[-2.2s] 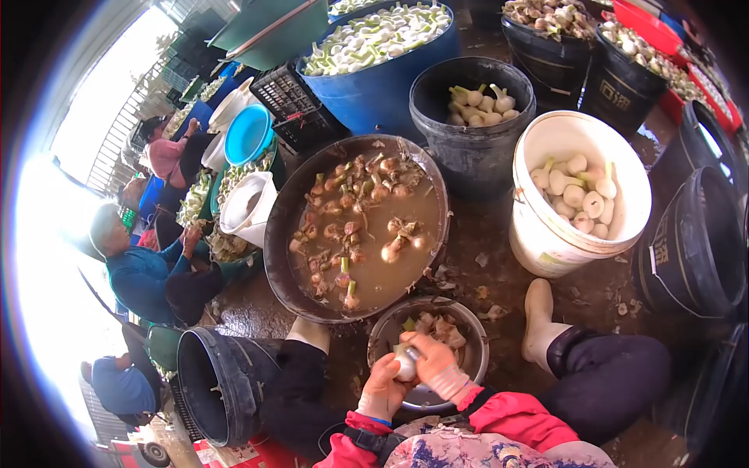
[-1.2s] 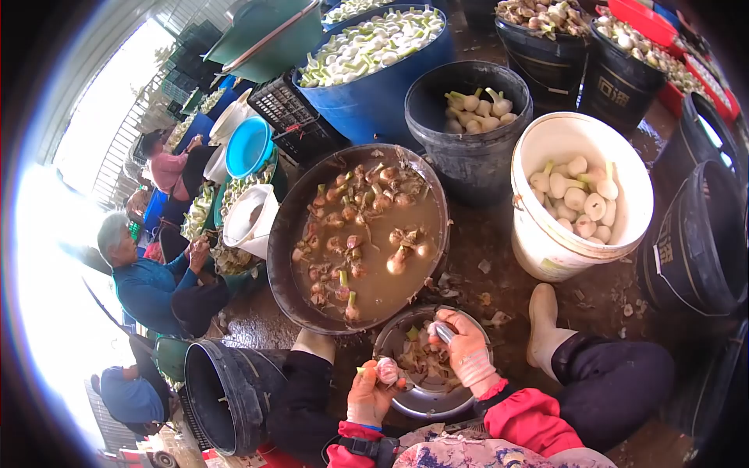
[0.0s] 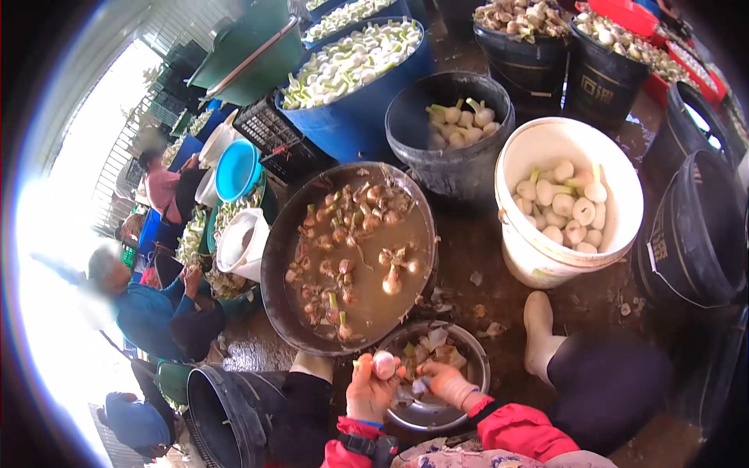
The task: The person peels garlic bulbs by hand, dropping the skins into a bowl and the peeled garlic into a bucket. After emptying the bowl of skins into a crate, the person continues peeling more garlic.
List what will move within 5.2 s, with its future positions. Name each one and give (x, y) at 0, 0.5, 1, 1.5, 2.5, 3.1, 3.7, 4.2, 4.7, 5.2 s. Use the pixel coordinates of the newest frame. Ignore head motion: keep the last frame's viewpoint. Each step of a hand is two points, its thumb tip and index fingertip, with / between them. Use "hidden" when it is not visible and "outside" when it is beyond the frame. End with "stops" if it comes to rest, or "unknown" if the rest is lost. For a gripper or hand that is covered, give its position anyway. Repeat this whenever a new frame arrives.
small metal peeling knife: (421, 384) (427, 363) (433, 337) (424, 367) (408, 380) (419, 376) (437, 349) (406, 379) (409, 380) (420, 375)
garlic bulb: (384, 365) (435, 99) hidden hidden hidden hidden hidden hidden hidden hidden
garlic bulb: (392, 282) (392, 282) (405, 306) (413, 376) (385, 374) (388, 397) (360, 386) (388, 387) (386, 382) (375, 381)
left hand: (362, 364)/(369, 359) (391, 257)/(392, 258) (412, 323)/(416, 301) (424, 383)/(403, 357) (385, 366)/(382, 361) (388, 401)/(383, 378) (335, 385)/(343, 373) (397, 395)/(381, 385) (396, 395)/(391, 385) (353, 391)/(356, 381)
right hand: (424, 380)/(417, 372) (431, 368)/(419, 354) (436, 338)/(433, 318) (430, 369)/(420, 347) (417, 376)/(399, 359) (424, 375)/(412, 364) (439, 351)/(432, 336) (411, 381)/(400, 359) (415, 379)/(404, 358) (433, 373)/(421, 361)

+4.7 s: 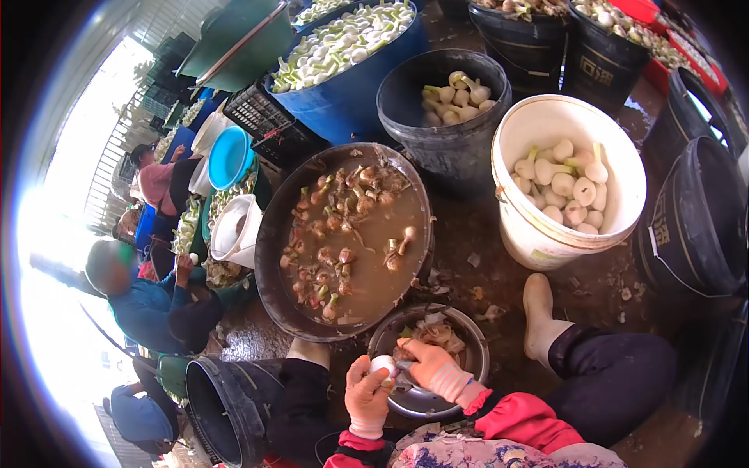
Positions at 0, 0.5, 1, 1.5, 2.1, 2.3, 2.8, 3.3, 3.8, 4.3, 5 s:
small metal peeling knife: (405, 366) (417, 360) (419, 354) (422, 348) (414, 356) (416, 360) (412, 357) (421, 354) (417, 355) (420, 353) (412, 364)
garlic bulb: (382, 369) (370, 368) (377, 116) hidden hidden hidden hidden hidden hidden hidden hidden
small garlic bulb: (410, 233) (410, 233) (410, 233) (405, 285) (398, 357) (405, 358) (398, 361) (409, 361) (403, 362) (394, 352) (394, 362)
left hand: (392, 382)/(386, 371) (347, 378)/(350, 368) (340, 150)/(359, 150) (414, 245)/(411, 238) (409, 366)/(394, 340) (411, 374)/(401, 350) (410, 368)/(391, 345) (416, 365)/(400, 345) (413, 370)/(397, 341) (374, 345)/(385, 338) (399, 367)/(398, 350)
right hand: (412, 365)/(400, 343) (431, 358)/(418, 345) (422, 363)/(409, 354) (425, 347)/(419, 338) (416, 352)/(408, 330) (419, 359)/(412, 338) (411, 353)/(405, 332) (419, 352)/(413, 332) (416, 355)/(409, 336) (420, 349)/(410, 324) (406, 362)/(400, 357)

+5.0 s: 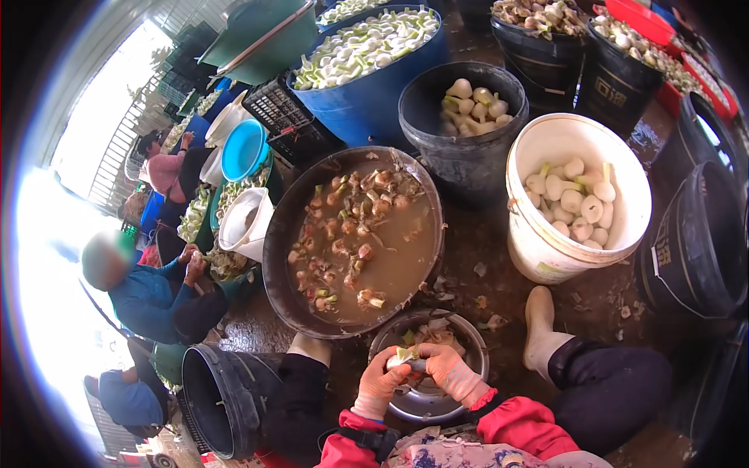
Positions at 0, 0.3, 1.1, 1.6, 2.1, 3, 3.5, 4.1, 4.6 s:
small metal peeling knife: (417, 365) (434, 347) (413, 363) (412, 365) (413, 364) (417, 363) stops
small garlic bulb: (399, 362) (389, 369) (393, 370) (395, 374) (384, 367) (398, 377) (403, 388) (196, 390) hidden
garlic bulb with long stem: (366, 297) (366, 297) (366, 297) (366, 297) (366, 297) (366, 297) (366, 297) (366, 297) (372, 318)
left hand: (404, 367)/(403, 351) (379, 374)/(386, 355) (402, 376)/(389, 364) (406, 374)/(400, 363) (360, 382)/(363, 372) (392, 385)/(382, 358) (393, 400)/(385, 355) (194, 417)/(209, 381) (375, 300)/(368, 284)
right hand: (411, 362)/(405, 357) (431, 344)/(425, 339) (413, 363)/(403, 341) (412, 362)/(402, 343) (448, 347)/(441, 338) (413, 365)/(411, 343) (416, 363)/(411, 343) (423, 360)/(414, 351) (428, 359)/(417, 349)

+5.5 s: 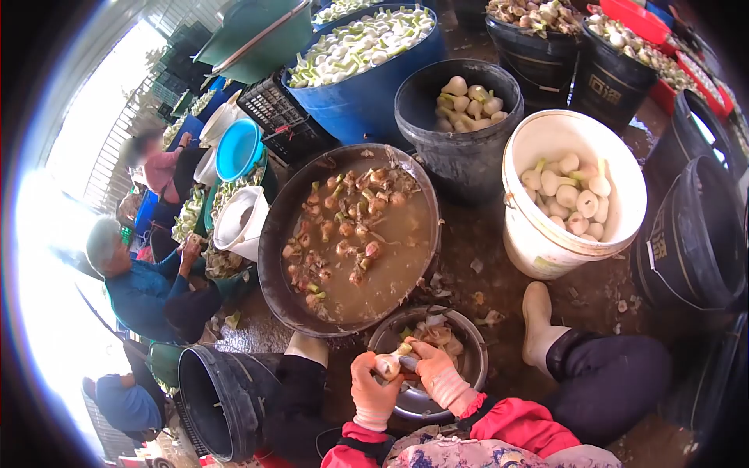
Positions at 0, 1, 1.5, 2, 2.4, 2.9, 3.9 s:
small metal peeling knife: (408, 363) (394, 385) (418, 379) (473, 316) (438, 348) (441, 398) (455, 332)
garlic bulb with long stem: (387, 365) (388, 354) (399, 354) (410, 355) (420, 355) (410, 416) (442, 369)
left hand: (400, 376)/(373, 358) (357, 344)/(383, 343) (404, 353)/(406, 358) (461, 370)/(453, 363) (411, 358)/(398, 332) (401, 383)/(406, 371) (418, 409)/(412, 376)
right hand: (406, 360)/(403, 339) (391, 386)/(387, 383) (427, 378)/(423, 375) (473, 311)/(470, 305) (435, 345)/(424, 339) (431, 397)/(426, 374) (455, 334)/(452, 327)

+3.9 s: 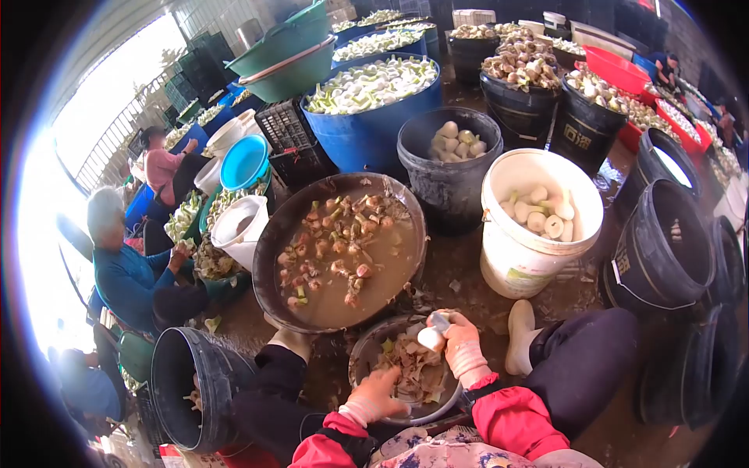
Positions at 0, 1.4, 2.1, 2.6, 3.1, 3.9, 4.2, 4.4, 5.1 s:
small metal peeling knife: (439, 321) (410, 352) (411, 342) (428, 333) (433, 330) (418, 331) (417, 339) (414, 342) (415, 347)
garlic bulb with long stem: (431, 338) (392, 374) (379, 367) (405, 378) (449, 134) (462, 136) stops
large purplish garlic bulb: (363, 270) (363, 270) (363, 270) (363, 270) (373, 286) (398, 326) (388, 340) (391, 342) (394, 352)
left hand: (402, 400)/(397, 367) (381, 382)/(386, 358) (359, 351)/(380, 350) (407, 377)/(403, 376) (391, 240)/(390, 225) (397, 317)/(397, 315) (408, 351)/(377, 330) (412, 348)/(380, 337) (405, 362)/(388, 341)
right hand: (439, 322)/(436, 316) (420, 352)/(409, 331) (416, 334)/(411, 327) (430, 330)/(428, 319) (434, 323)/(431, 322) (420, 333)/(420, 308) (419, 339)/(416, 311) (421, 341)/(415, 315) (417, 345)/(414, 320)

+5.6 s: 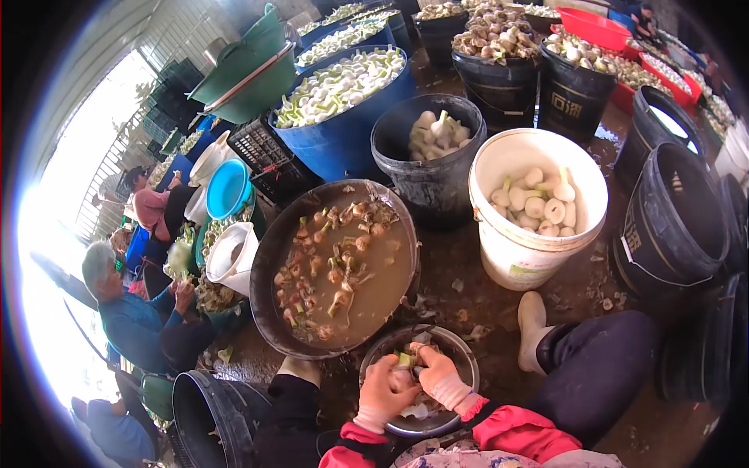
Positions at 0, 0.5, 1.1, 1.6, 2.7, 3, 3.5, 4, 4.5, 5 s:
small metal peeling knife: (419, 372) (405, 376) (398, 416) (452, 348) (440, 349) (428, 366) (413, 366) (398, 384) (425, 366) (397, 388)
large purplish garlic bulb: (400, 378) (388, 377) (399, 340) (430, 309) (420, 346) (410, 372) (393, 375) (380, 374) (387, 402) (377, 392)
left hand: (408, 383)/(396, 361) (365, 374)/(381, 359) (369, 356)/(380, 350) (415, 350)/(402, 330) (432, 357)/(421, 333) (424, 385)/(401, 353) (365, 369)/(391, 359) (379, 371)/(373, 365) (373, 397)/(385, 383) (387, 396)/(368, 376)
right hand: (422, 370)/(412, 345) (401, 373)/(394, 365) (410, 407)/(388, 407) (456, 358)/(446, 351) (449, 349)/(444, 327) (428, 362)/(418, 344) (410, 365)/(401, 353) (406, 380)/(391, 370) (426, 368)/(414, 358) (405, 389)/(387, 374)

